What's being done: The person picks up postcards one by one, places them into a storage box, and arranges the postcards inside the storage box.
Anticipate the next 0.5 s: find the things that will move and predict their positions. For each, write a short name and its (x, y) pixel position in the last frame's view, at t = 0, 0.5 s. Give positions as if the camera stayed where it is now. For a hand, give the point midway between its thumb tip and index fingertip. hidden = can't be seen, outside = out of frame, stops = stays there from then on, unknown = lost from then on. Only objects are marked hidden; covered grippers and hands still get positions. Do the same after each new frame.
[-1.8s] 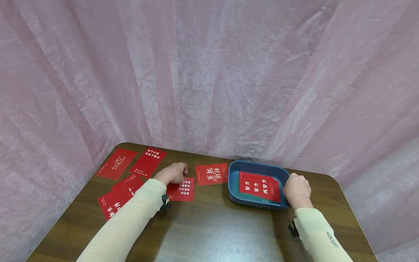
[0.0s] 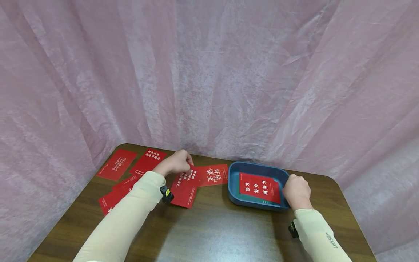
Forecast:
red postcard with four lines of small white text: (186, 186) (202, 169)
left hand: (189, 170) (197, 154)

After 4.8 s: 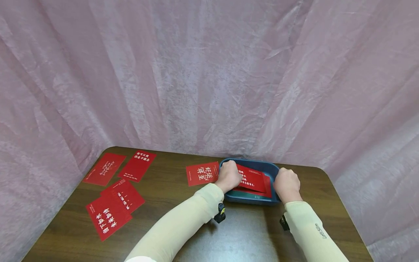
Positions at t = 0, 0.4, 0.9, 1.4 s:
left hand: (237, 175) (238, 177) (223, 150) (215, 167)

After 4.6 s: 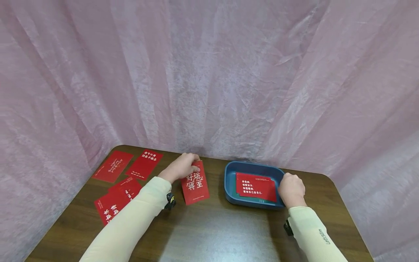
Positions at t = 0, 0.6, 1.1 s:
red postcard reading 好运将至: (194, 183) (195, 177) (195, 171)
left hand: (198, 167) (196, 164) (195, 159)

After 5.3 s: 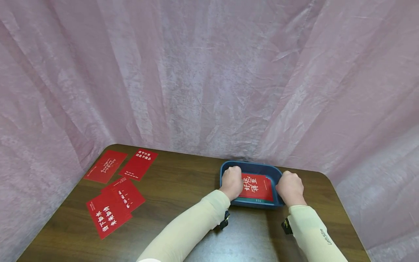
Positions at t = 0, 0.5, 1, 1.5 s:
left hand: (238, 175) (239, 177) (233, 168) (195, 155)

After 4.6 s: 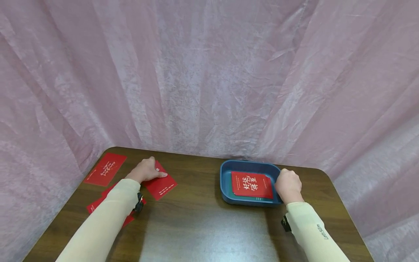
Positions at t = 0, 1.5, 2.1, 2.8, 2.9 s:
red postcard with two-line white heading: (159, 181) (173, 178) (185, 173) (199, 164) (203, 162)
left hand: (159, 169) (168, 161) (179, 155) (190, 150) (192, 149)

